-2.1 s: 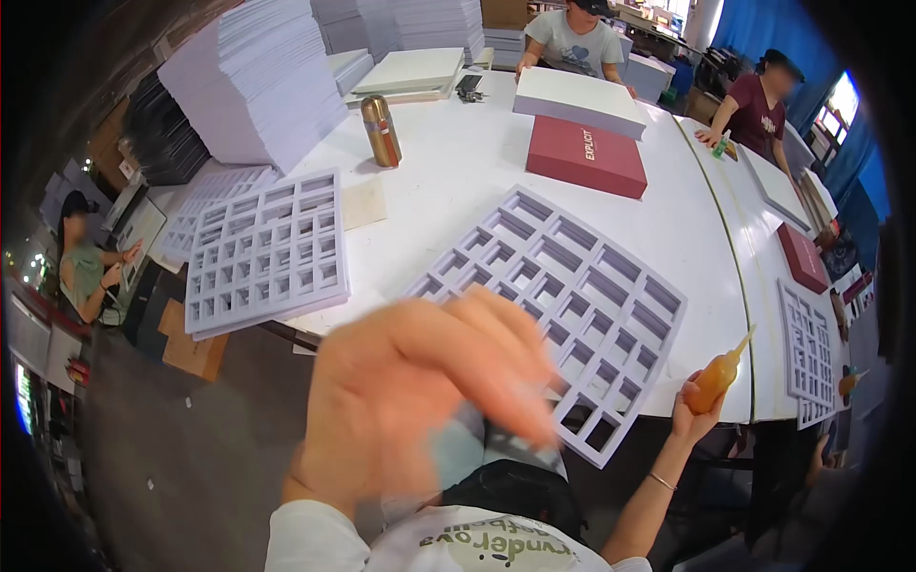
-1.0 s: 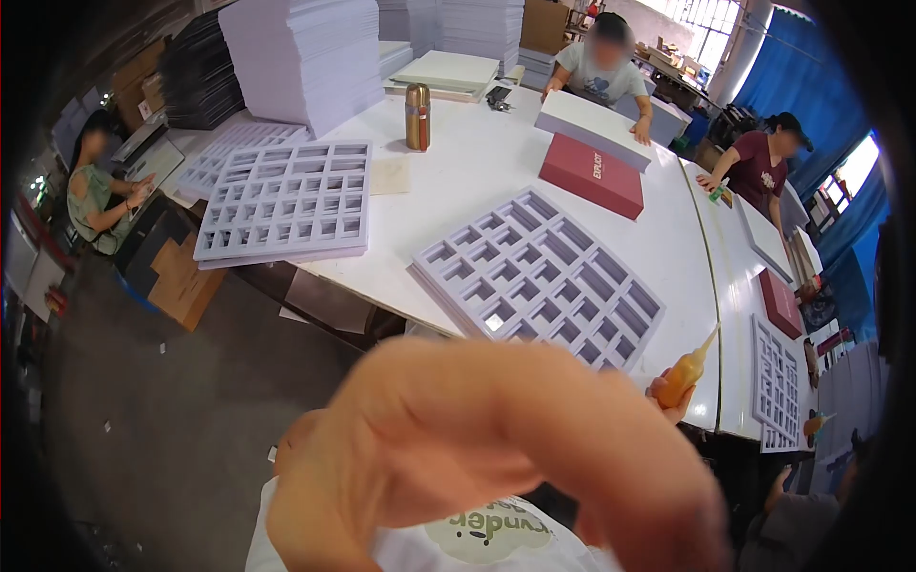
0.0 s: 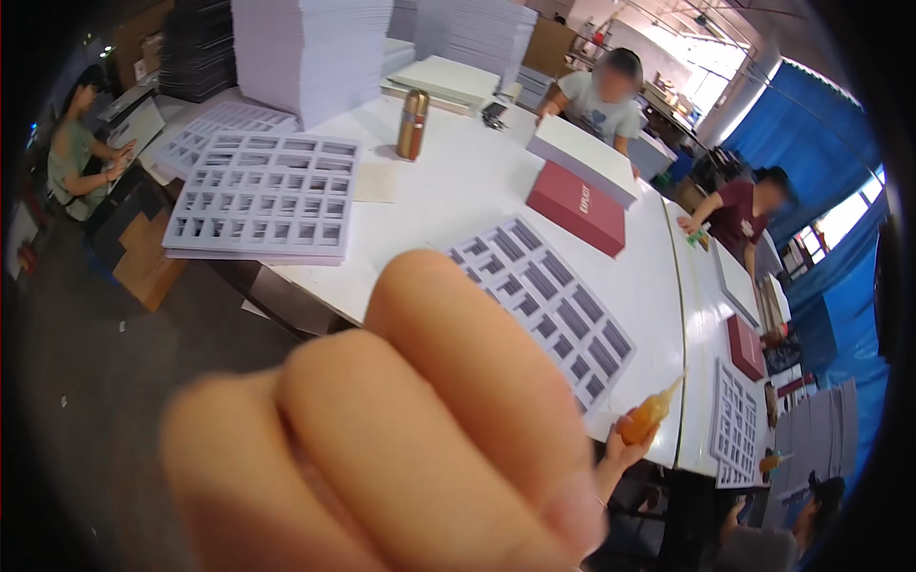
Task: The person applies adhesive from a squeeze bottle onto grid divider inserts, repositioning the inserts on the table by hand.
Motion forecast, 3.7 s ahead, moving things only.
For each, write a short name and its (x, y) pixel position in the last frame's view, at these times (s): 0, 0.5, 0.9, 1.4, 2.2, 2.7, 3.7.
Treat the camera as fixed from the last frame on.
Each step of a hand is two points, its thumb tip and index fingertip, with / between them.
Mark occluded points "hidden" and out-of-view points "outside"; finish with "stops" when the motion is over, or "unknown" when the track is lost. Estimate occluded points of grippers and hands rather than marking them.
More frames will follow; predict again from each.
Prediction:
amber glue squeeze bottle: (646, 418) (646, 417) (647, 419) (648, 416) (647, 417) (648, 418) (655, 353)
thin lavender grid divider insert: (527, 307) (527, 307) (527, 307) (525, 323) (528, 300) (573, 193) (605, 158)
left hand: (551, 501)/(538, 491) (824, 496)/(823, 476) (674, 475)/(684, 477) (445, 352)/(473, 312) (485, 335)/(535, 297) (551, 248)/(567, 210) (462, 353)/(459, 338)
right hand: (659, 425)/(656, 408) (653, 422)/(649, 405) (656, 427)/(655, 410) (659, 426)/(653, 410) (659, 427)/(653, 411) (660, 427)/(654, 411) (663, 354)/(671, 359)

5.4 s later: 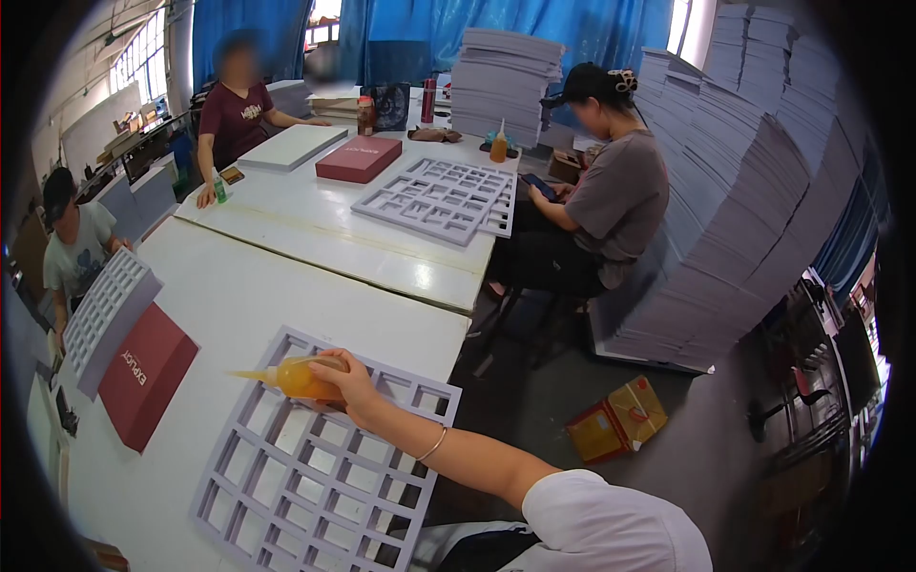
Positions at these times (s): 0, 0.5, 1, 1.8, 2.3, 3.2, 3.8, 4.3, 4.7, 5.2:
amber glue squeeze bottle: hidden hidden (305, 381) (314, 368) (323, 335) (320, 340) (271, 421) (229, 495) (259, 452) (416, 360)

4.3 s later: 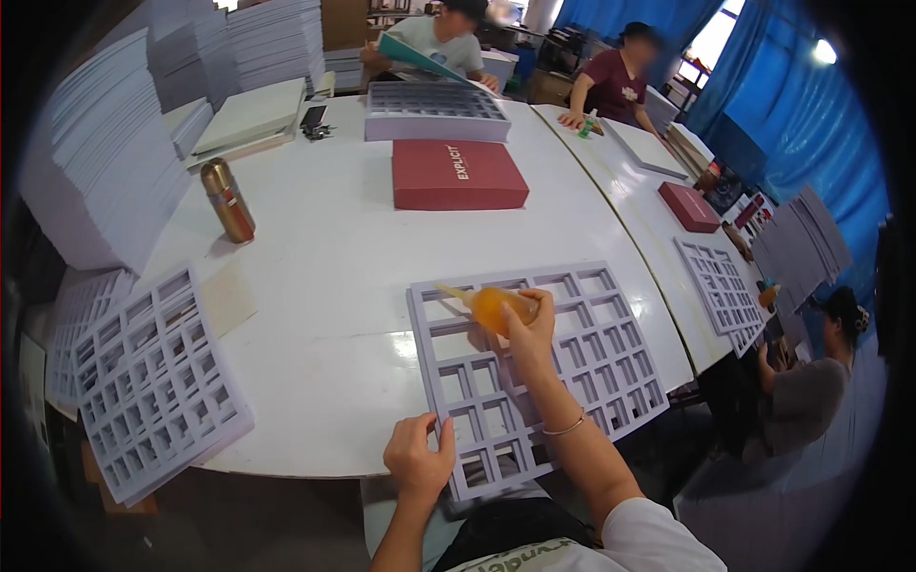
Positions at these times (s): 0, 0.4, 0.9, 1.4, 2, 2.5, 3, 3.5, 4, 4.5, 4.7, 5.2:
amber glue squeeze bottle: (497, 310) (573, 313) (678, 367) (670, 344) (624, 365) (552, 389) (637, 397) (691, 400) (673, 411) (609, 447) (581, 459) (663, 436)
lavender grid divider insert: (535, 372) (535, 372) (537, 360) (537, 360) (537, 357) (536, 360) (533, 351) stops
left hand: (445, 422)/(435, 421) (437, 440)/(429, 433) (476, 482)/(476, 487) (471, 483)/(477, 490) (477, 488)/(476, 483) (483, 493)/(478, 483) (478, 473)/(477, 469) stops
right hand: (504, 308)/(519, 295) (593, 306)/(584, 299) (689, 363)/(697, 363) (676, 341)/(687, 339) (632, 364)/(645, 357) (559, 388)/(576, 374) (656, 393)/(657, 386) (699, 397)/(708, 396) (679, 408)/(689, 405) (615, 447)/(630, 438) (585, 460)/(603, 448) (677, 435)/(681, 429)

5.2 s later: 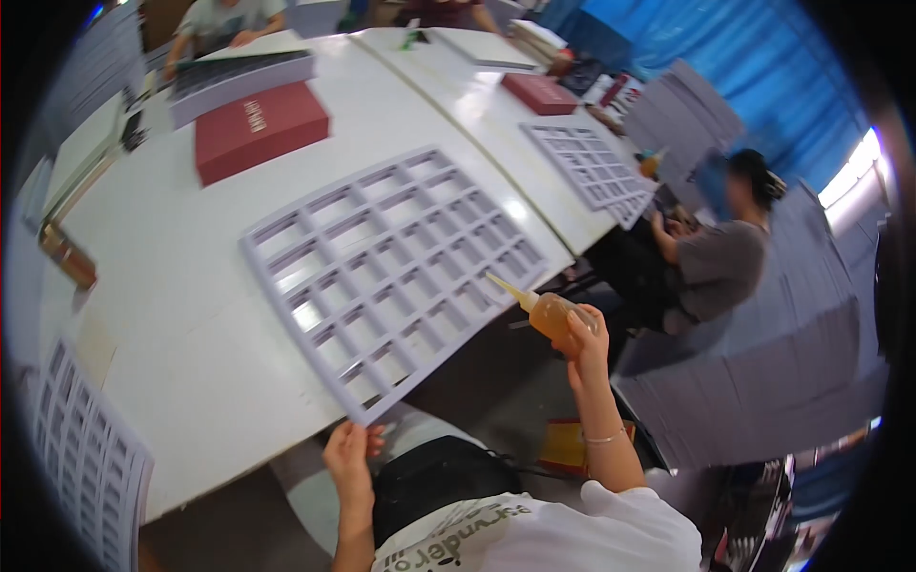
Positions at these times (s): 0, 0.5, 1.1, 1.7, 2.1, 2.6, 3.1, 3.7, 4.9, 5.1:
amber glue squeeze bottle: (558, 319) (605, 294) (555, 354) (456, 429) (483, 344) (280, 245) (257, 211) (235, 311) (319, 256) (309, 319)
lavender grid divider insert: (392, 272) (389, 274) (389, 274) (396, 270) (379, 269) (327, 341) stops
left hand: (355, 426)/(367, 424) (354, 419)/(368, 419) (349, 419)/(366, 414) (339, 424)/(369, 413) (298, 434)/(316, 408) (171, 471)/(179, 459) (167, 472)/(162, 465) stops
right hand: (573, 314)/(578, 307) (610, 289)/(622, 286) (562, 353)/(576, 340) (466, 430)/(480, 403) (511, 333)/(505, 309) (283, 236)/(296, 213) (257, 203)/(268, 183) (232, 306)/(237, 280) (319, 248)/(327, 226) (309, 313)/(315, 285)

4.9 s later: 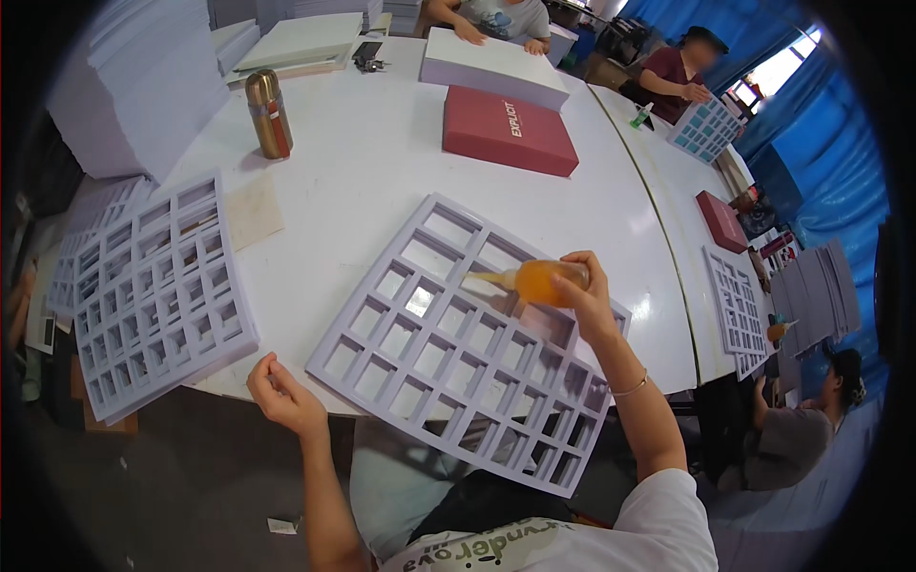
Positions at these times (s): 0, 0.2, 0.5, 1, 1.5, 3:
amber glue squeeze bottle: (547, 282) (519, 328) (489, 383) (612, 281) (572, 386) (612, 460)
right hand: (554, 277)/(564, 262) (526, 324)/(537, 304) (499, 376)/(506, 353) (620, 278)/(629, 269) (578, 387)/(588, 364) (622, 461)/(627, 438)

